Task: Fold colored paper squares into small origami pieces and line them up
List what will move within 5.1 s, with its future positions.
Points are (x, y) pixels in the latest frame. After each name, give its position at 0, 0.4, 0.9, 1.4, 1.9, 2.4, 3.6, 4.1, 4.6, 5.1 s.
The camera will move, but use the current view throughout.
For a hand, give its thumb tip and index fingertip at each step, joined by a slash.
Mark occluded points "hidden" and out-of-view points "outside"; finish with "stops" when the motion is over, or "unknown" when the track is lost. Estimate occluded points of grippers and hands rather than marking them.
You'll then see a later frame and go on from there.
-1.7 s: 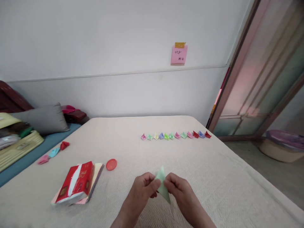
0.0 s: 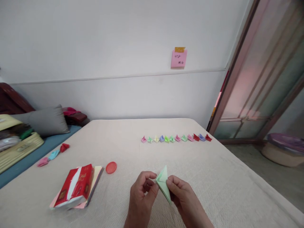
left hand: (157, 183)/(156, 178) (158, 184)/(155, 176) (155, 183)/(159, 181) (153, 180)/(156, 180) (151, 181)/(154, 181) (154, 187)/(154, 180) (156, 186)/(155, 178) (159, 190)/(156, 181) (154, 185)/(158, 183) (161, 181)/(161, 182)

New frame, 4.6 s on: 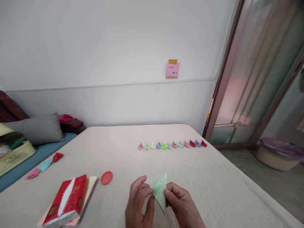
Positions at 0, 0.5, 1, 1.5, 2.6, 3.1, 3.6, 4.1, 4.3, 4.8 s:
light green origami paper: (160, 191) (158, 190) (159, 191) (155, 187) (155, 187) (155, 187) (162, 189) (160, 198) (163, 201) (158, 196)
left hand: (150, 195)/(154, 193) (156, 191)/(158, 191) (157, 193)/(154, 196) (155, 190)/(156, 189) (152, 188)/(153, 185) (154, 188)/(154, 186) (155, 189)/(160, 193) (154, 187)/(159, 200) (158, 196)/(158, 201) (156, 194)/(151, 190)
right hand: (164, 188)/(167, 200) (162, 189)/(164, 201) (164, 189)/(163, 196) (168, 191)/(166, 185) (163, 199)/(157, 190) (164, 198)/(160, 191) (165, 191)/(165, 198) (166, 196)/(168, 203) (165, 192)/(171, 203) (163, 193)/(164, 188)

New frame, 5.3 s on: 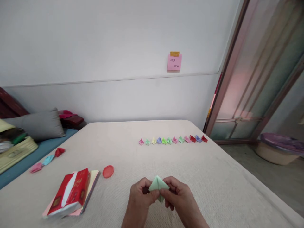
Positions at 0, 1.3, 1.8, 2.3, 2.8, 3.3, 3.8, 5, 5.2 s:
left hand: (160, 190)/(156, 192) (154, 188)/(157, 193) (157, 191)/(158, 193) (157, 191)/(156, 191) (158, 190)/(158, 190) (156, 184)/(155, 185) (159, 186)/(157, 188) (160, 188)/(157, 197) (159, 188)/(156, 197)
right hand: (162, 189)/(162, 189) (164, 189)/(164, 190) (165, 186)/(165, 189) (169, 182)/(167, 184) (163, 179)/(162, 189) (164, 179)/(162, 189) (163, 179)/(164, 193) (166, 180)/(167, 195) (166, 180)/(166, 195)

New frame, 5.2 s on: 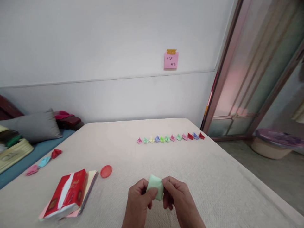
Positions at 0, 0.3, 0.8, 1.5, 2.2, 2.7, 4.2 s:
left hand: (156, 186)/(154, 195) (158, 186)/(155, 194) (158, 188)/(156, 196) (150, 179)/(152, 190) (154, 188)/(154, 173) (156, 187)/(153, 184) (155, 193)/(158, 196)
right hand: (163, 178)/(163, 193) (163, 178)/(165, 193) (158, 185)/(162, 191) (161, 180)/(165, 189) (159, 191)/(157, 176) (162, 191)/(164, 195) (163, 190)/(163, 197)

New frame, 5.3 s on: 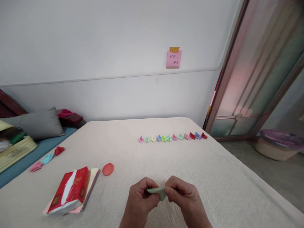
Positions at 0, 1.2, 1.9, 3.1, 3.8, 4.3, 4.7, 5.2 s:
left hand: (160, 195)/(158, 195) (160, 189)/(159, 196) (155, 181)/(157, 191) (161, 190)/(158, 200) (159, 189)/(158, 189) (161, 192)/(160, 194) (163, 194)/(158, 195) (160, 189)/(157, 189)
right hand: (164, 187)/(171, 199) (160, 188)/(162, 197) (165, 178)/(167, 190) (165, 186)/(164, 190) (161, 191)/(164, 197) (162, 192)/(163, 196) (164, 195)/(170, 194) (159, 189)/(163, 190)

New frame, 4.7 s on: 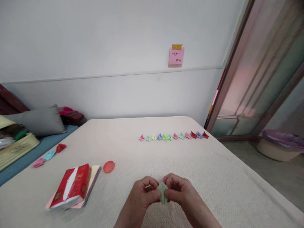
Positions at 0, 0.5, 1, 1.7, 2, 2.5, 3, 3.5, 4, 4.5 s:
light green origami paper: (162, 192) (160, 187) (160, 182) (159, 179) (159, 178) (160, 181) (163, 179) (155, 179) (161, 185) (160, 186)
left hand: (164, 192)/(159, 193) (161, 187)/(158, 186) (157, 184)/(158, 187) (159, 184)/(157, 182) (159, 181)/(157, 177) (157, 179)/(157, 190) (163, 181)/(161, 191) (151, 175)/(149, 176) (152, 175)/(158, 184) (160, 186)/(160, 184)
right hand: (164, 193)/(170, 192) (160, 187)/(164, 188) (164, 189)/(164, 189) (162, 182)/(163, 182) (162, 181)/(165, 183) (157, 183)/(159, 189) (161, 179)/(164, 191) (158, 181)/(159, 195) (162, 187)/(163, 190) (162, 183)/(163, 185)

